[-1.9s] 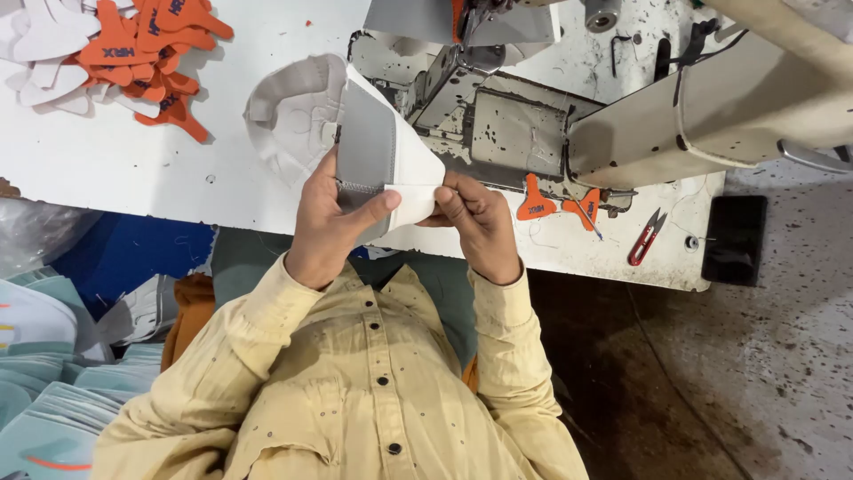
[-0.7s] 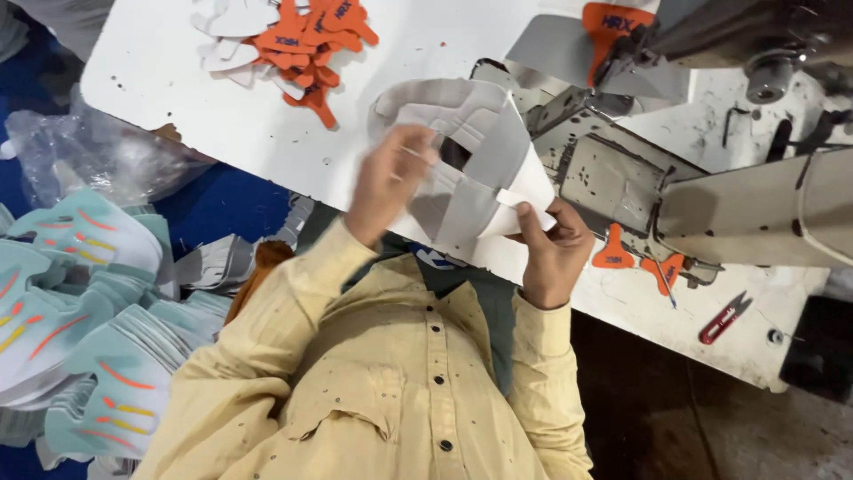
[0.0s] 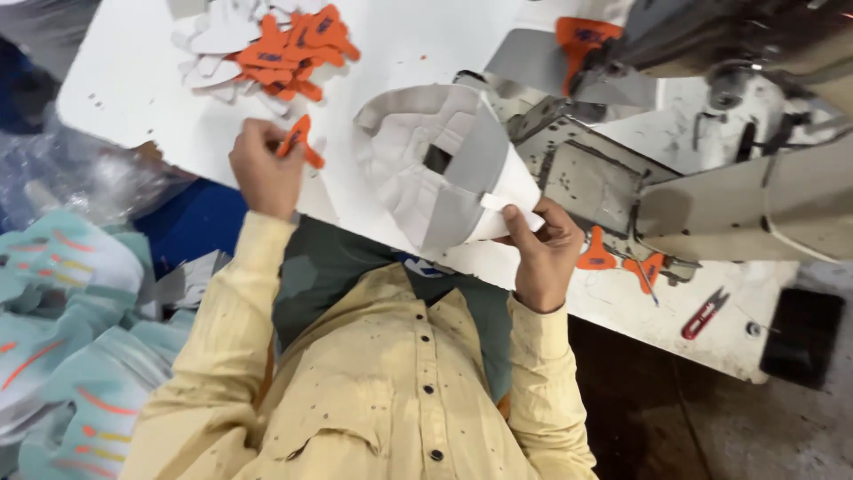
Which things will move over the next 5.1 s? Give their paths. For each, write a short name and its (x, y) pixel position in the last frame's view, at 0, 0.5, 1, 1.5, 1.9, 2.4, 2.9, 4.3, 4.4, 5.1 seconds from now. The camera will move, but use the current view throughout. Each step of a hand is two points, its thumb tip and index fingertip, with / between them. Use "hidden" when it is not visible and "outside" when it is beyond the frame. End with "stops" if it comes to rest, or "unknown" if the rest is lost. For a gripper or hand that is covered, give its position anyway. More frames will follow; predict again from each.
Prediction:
white and grey shoe upper: (446, 163) (461, 146) (457, 140) (450, 141) (452, 143) (453, 145) (447, 161) (576, 185) (580, 169) (570, 130)
orange HRX patch: (300, 139) (456, 203) (486, 190) (484, 191) (489, 194) (489, 199) (487, 216) (569, 177) (571, 159) (572, 108)
left hand: (302, 143)/(279, 133) (440, 199)/(439, 180) (470, 189)/(457, 178) (472, 190)/(460, 178) (477, 194)/(464, 185) (478, 198)/(464, 189) (483, 236)/(476, 207) (542, 197)/(547, 140) (542, 179)/(550, 118) (546, 124)/(555, 56)
right hand: (512, 206)/(512, 198) (513, 196)/(513, 189) (507, 197)/(507, 192) (502, 201)/(503, 193) (506, 207)/(508, 197) (501, 212)/(505, 204) (498, 225)/(510, 202) (591, 235)/(574, 172) (592, 219)/(576, 155) (616, 164)/(581, 101)

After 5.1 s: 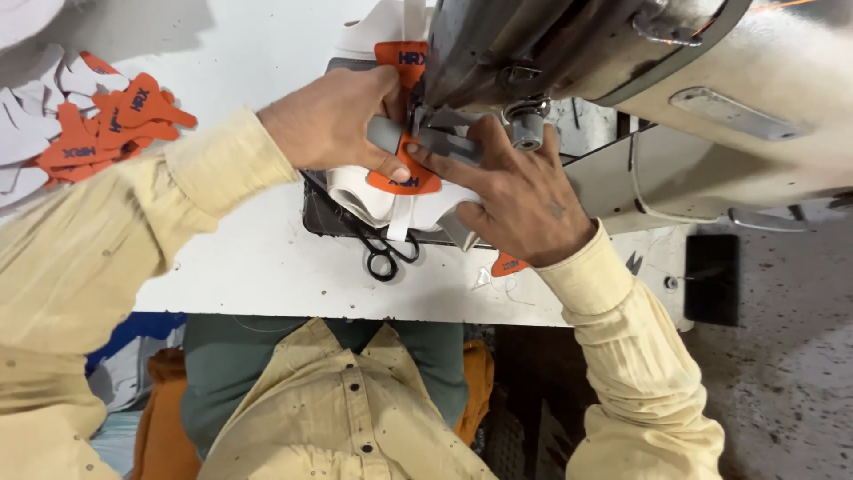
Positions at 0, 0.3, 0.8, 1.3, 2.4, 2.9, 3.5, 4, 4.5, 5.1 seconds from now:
white and grey shoe upper: (426, 180) (427, 171) (432, 160) (436, 147) (401, 140) (388, 147) (406, 160) (405, 159) (411, 164) (415, 175)
white and grey shoe upper with orange patch: (389, 51) (389, 51) (394, 30) hidden (305, 99) (305, 99) (305, 99) (305, 99) (305, 99) (308, 135)
orange HRX patch: (407, 173) (410, 166) (411, 147) (409, 132) (392, 111) (384, 119) (399, 142) (394, 138) (399, 135) (408, 149)
black scissors: (371, 243) (371, 243) (371, 243) (371, 243) (371, 243) (371, 243) (371, 243) (371, 243) (361, 301) (358, 334)
left hand: (402, 180)/(392, 108) (391, 172)/(387, 103) (394, 141)/(398, 75) (406, 99)/(427, 81) (378, 116)/(368, 59) (372, 129)/(358, 78) (405, 164)/(378, 136) (402, 160)/(370, 121) (404, 158)/(372, 125) (289, 160)/(273, 152)
right hand: (480, 202)/(424, 154) (488, 212)/(451, 166) (477, 208)/(445, 160) (432, 214)/(430, 152) (491, 166)/(448, 122) (491, 141)/(466, 116) (437, 82)/(436, 58) (494, 173)/(488, 168) (378, 297)/(378, 254) (369, 335)/(375, 315)

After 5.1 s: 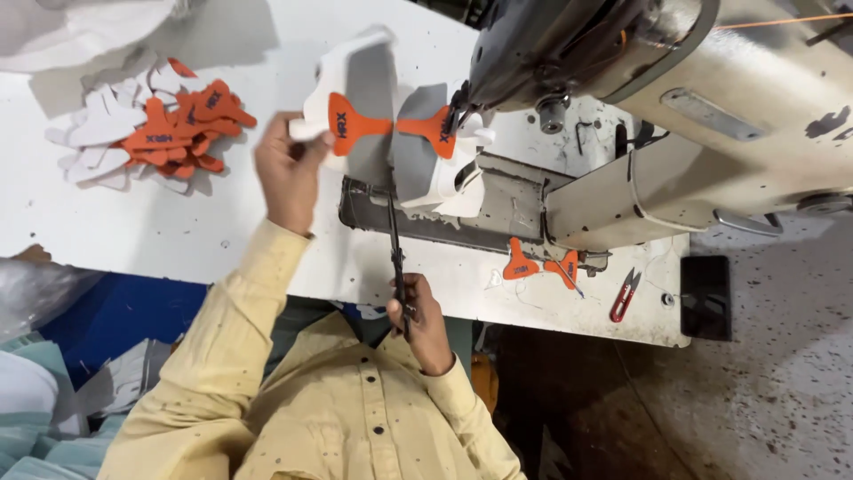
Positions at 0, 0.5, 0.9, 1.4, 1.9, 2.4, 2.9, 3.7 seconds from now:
white and grey shoe upper: (437, 157) (437, 157) (431, 142) (441, 146) (436, 138) (440, 139) (445, 145) (439, 141)
white and grey shoe upper with orange patch: (353, 109) (340, 96) hidden hidden hidden hidden hidden hidden
orange HRX patch: (435, 129) (435, 129) (428, 116) (435, 109) (433, 86) (432, 84) (433, 134) (442, 125)
black scissors: (397, 260) (385, 213) (381, 237) stops
left hand: (332, 133)/(319, 125) (307, 122)/(292, 114) (391, 95)/(408, 116) (435, 124)/(441, 115) (436, 100)/(437, 87) (426, 102)/(425, 89) (407, 167)/(405, 165) (438, 183)/(438, 143)
right hand: (389, 299)/(393, 285) (370, 238)/(386, 229) (436, 221)/(448, 195) (443, 199)/(451, 170) (457, 172)/(458, 143) (470, 169)/(468, 136) (453, 186)/(473, 137) (488, 138)/(473, 117)

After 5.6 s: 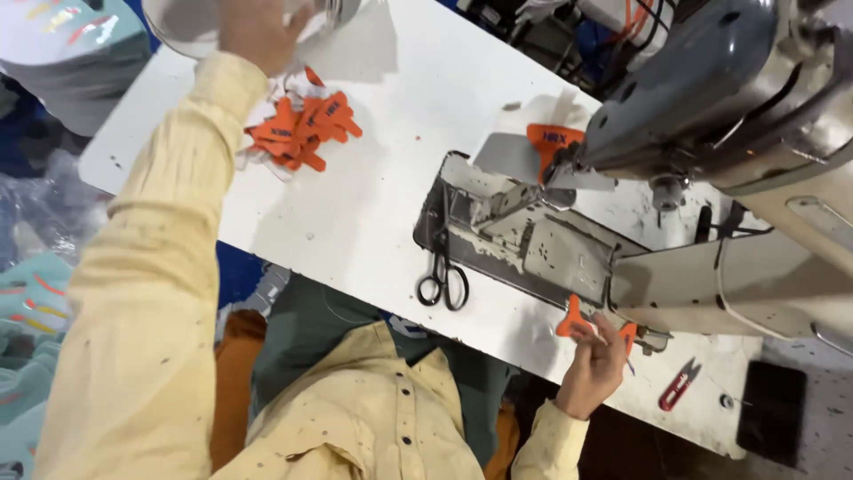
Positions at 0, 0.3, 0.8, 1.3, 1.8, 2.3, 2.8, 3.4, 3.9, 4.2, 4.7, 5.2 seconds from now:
white and grey shoe upper: (193, 20) (204, 27) (202, 50) (441, 233) (466, 209) (458, 203) (470, 200) (459, 199) (460, 197) (448, 201) (436, 207) (448, 200)
orange HRX patch: hidden hidden hidden hidden hidden hidden hidden hidden hidden hidden (278, 115) (337, 177)
left hand: (307, 22)/(290, 3) (257, 74)/(233, 54) (136, 66)/(110, 51) (375, 187)/(363, 160) (481, 254)/(476, 217) (478, 250)/(469, 210) (469, 264)/(457, 234) (461, 248)/(442, 240) (458, 247)/(431, 245) (462, 247)/(431, 249) (289, 122)/(255, 107) (338, 186)/(321, 164)
right hand: (591, 337)/(604, 319) (556, 344)/(556, 329) (511, 320)/(503, 310) (492, 284)/(502, 265) (559, 289)/(574, 272) (495, 272)/(487, 253) (505, 262)/(490, 248) (494, 263)/(480, 249) (550, 277)/(488, 248) (487, 264)/(483, 253) (485, 260)/(488, 253) (488, 249)/(487, 246)

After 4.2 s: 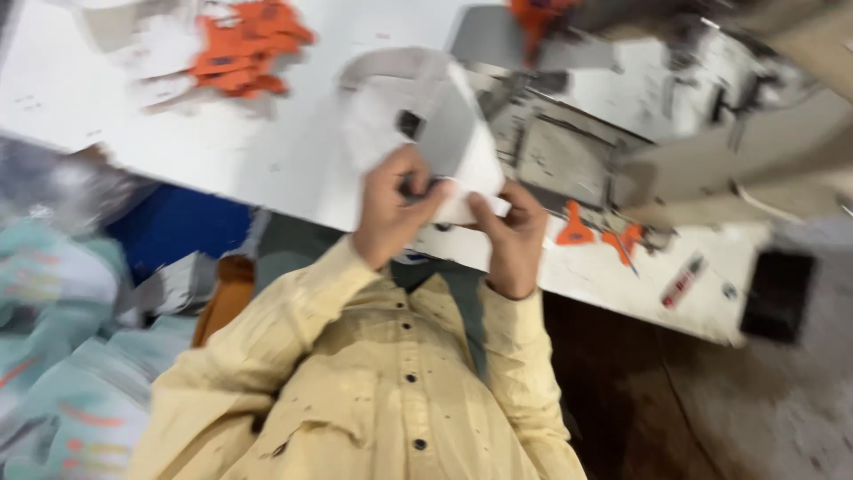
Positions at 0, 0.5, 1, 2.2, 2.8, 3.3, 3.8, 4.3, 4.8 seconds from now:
white and grey shoe upper: (420, 131) (418, 140) (420, 131) (420, 114) (419, 113) (413, 113) (405, 148) (491, 238) (532, 131)
orange HRX patch: hidden (217, 57) (293, 121) (443, 169) (445, 171) (442, 173) (426, 209) (463, 269) (519, 139)
left hand: (448, 184)/(414, 191) (234, 63)/(188, 50) (295, 131)/(270, 107) (438, 177)/(431, 175) (439, 179)/(428, 177) (441, 182)/(413, 167) (421, 211)/(406, 189) (460, 280)/(462, 230) (508, 144)/(513, 87)
right hand: (479, 200)/(474, 188) (476, 195)/(479, 187) (478, 182)/(477, 179) (470, 179)/(471, 166) (469, 180)/(471, 168) (457, 184)/(467, 172) (476, 226)/(461, 208) (518, 273)/(471, 246) (580, 177)/(541, 120)

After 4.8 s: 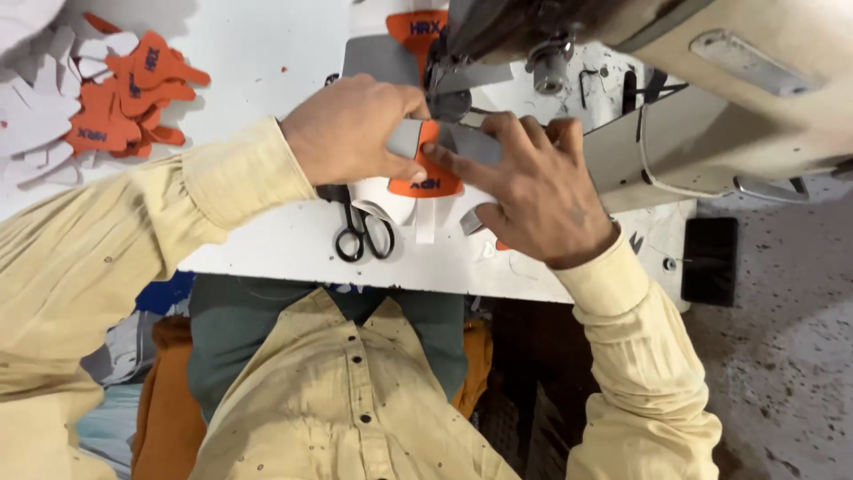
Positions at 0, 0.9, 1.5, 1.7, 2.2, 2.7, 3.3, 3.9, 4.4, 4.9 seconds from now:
white and grey shoe upper: (407, 53) (407, 53) outside outside hidden hidden (313, 72) stops
white and grey shoe upper: (437, 167) (438, 137) (446, 123) (440, 121) (439, 118) (431, 116) (416, 111) (408, 131) stops
orange HRX patch: (420, 32) (420, 32) (425, 3) outside hidden hidden hidden (317, 127) stops
orange HRX patch: (426, 176) (416, 136) (421, 117) (418, 107) (422, 96) (418, 80) (405, 79) (401, 103) (408, 108) (410, 102)
left hand: (417, 182)/(411, 126) (407, 137)/(399, 67) (402, 105)/(407, 37) (407, 88)/(430, 16) (417, 58)/(439, 43) (420, 64)/(470, 28) (388, 77)/(394, 15) (396, 117)/(379, 53) (410, 122)/(374, 104) (409, 118)/(367, 110)
right hand: (492, 202)/(441, 157) (478, 179)/(443, 130) (483, 167)/(449, 119) (473, 173)/(449, 118) (446, 181)/(445, 115) (445, 163)/(443, 103) (497, 144)/(460, 94) (497, 115)/(481, 85) (439, 61)/(441, 39) (491, 145)/(490, 137)

